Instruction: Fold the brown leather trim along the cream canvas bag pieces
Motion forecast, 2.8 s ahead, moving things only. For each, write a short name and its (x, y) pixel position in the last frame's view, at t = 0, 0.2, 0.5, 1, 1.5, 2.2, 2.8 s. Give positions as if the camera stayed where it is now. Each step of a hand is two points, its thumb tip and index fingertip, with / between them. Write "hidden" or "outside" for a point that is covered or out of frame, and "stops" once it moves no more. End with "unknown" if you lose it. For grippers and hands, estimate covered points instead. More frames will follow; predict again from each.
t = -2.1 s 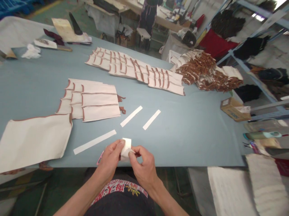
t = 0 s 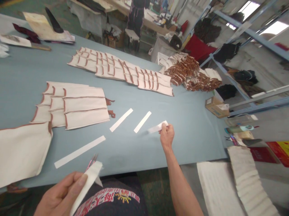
right hand: (163, 123)/(163, 124) (164, 121)/(164, 121) (165, 120)/(167, 120) (141, 146)/(143, 135) (116, 172)/(110, 175) (109, 173)/(117, 178) (113, 172)/(110, 182)

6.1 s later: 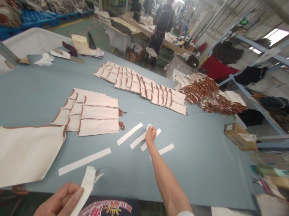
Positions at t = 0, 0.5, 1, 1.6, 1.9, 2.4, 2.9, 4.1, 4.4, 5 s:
bundle of white fabric strips: hidden hidden (86, 199) (105, 186) (107, 193) (109, 192) (107, 204) (109, 200) (103, 193) (105, 181)
white fabric strip: (140, 139) (142, 135) (144, 133) stops
white fabric strip: hidden hidden hidden hidden hidden hidden hidden hidden (121, 196) (150, 176)
right hand: (147, 126)/(149, 125) (150, 126)/(153, 125) (153, 124)/(156, 122) (124, 194)/(114, 189) (117, 205)/(105, 211) (112, 210)/outside outside (112, 203)/(108, 214) (133, 189)/(124, 200) (164, 166)/(163, 166)

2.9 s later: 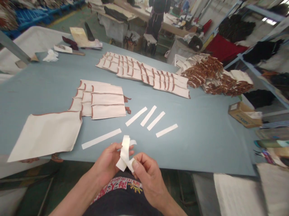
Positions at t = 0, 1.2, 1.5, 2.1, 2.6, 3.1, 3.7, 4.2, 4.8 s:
bundle of white fabric strips: (125, 154) (126, 149) (120, 149) (120, 145) (125, 156) (121, 153) (127, 144) (123, 147) (133, 156)
white fabric strip: hidden hidden (135, 152) (156, 150) (168, 145) (173, 149) stops
left hand: (127, 146)/(130, 145) (129, 147)/(132, 154) (119, 140)/(123, 143) (120, 139)/(121, 141) (129, 146)/(127, 152) (121, 147)/(123, 144) (120, 135)/(129, 134) (123, 153)/(130, 142) (125, 159)/(137, 147)
right hand: (133, 159)/(135, 172) (128, 148)/(127, 158) (143, 144)/(137, 154) (169, 141)/(168, 141) (179, 138)/(181, 139) (188, 142)/(191, 142) (138, 148)/(133, 162) (126, 146)/(117, 161) (131, 158)/(129, 163)

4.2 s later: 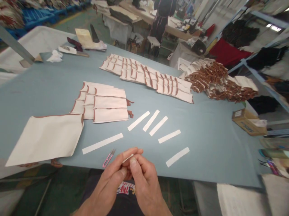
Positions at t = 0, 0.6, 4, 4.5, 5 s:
bundle of white fabric strips: (128, 159) (138, 170) hidden hidden (112, 168)
white fabric strip: hidden hidden (164, 146) (169, 146) (174, 146)
left hand: (128, 165)/(134, 152) (129, 171)/(142, 159) unknown
right hand: (132, 160)/(121, 174) (136, 173)/(134, 178) (178, 148)/(180, 145) unknown

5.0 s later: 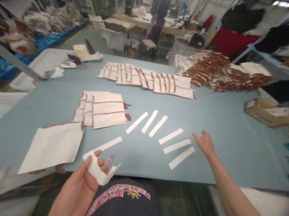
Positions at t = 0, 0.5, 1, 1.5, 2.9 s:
bundle of white fabric strips: (99, 173) (76, 164) (65, 169) (73, 174) (87, 169)
left hand: (93, 158)/(97, 153) (70, 155)/(91, 151) (60, 176)/(79, 159) (67, 180)/(80, 164) (86, 163)/(103, 161)
right hand: (189, 131)/(193, 130) (71, 177)/(75, 191) (51, 170)/(52, 183) (66, 175)/(69, 185) (87, 176)/(85, 188)

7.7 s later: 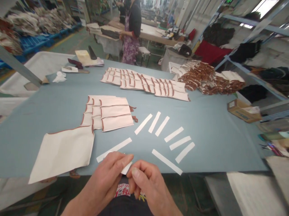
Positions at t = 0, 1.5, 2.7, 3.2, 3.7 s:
bundle of white fabric strips: (127, 168) (127, 153) (92, 122) (95, 123) (87, 133)
white fabric strip: hidden hidden (139, 149) (146, 149) (154, 149)
left hand: (118, 167)/(134, 157) (131, 150)/(137, 152) (93, 110)/(95, 111) (92, 108)/(94, 108) (82, 114)/(84, 117)
right hand: (133, 167)/(130, 181) (131, 157)/(126, 163) (178, 169)/(171, 184) unknown

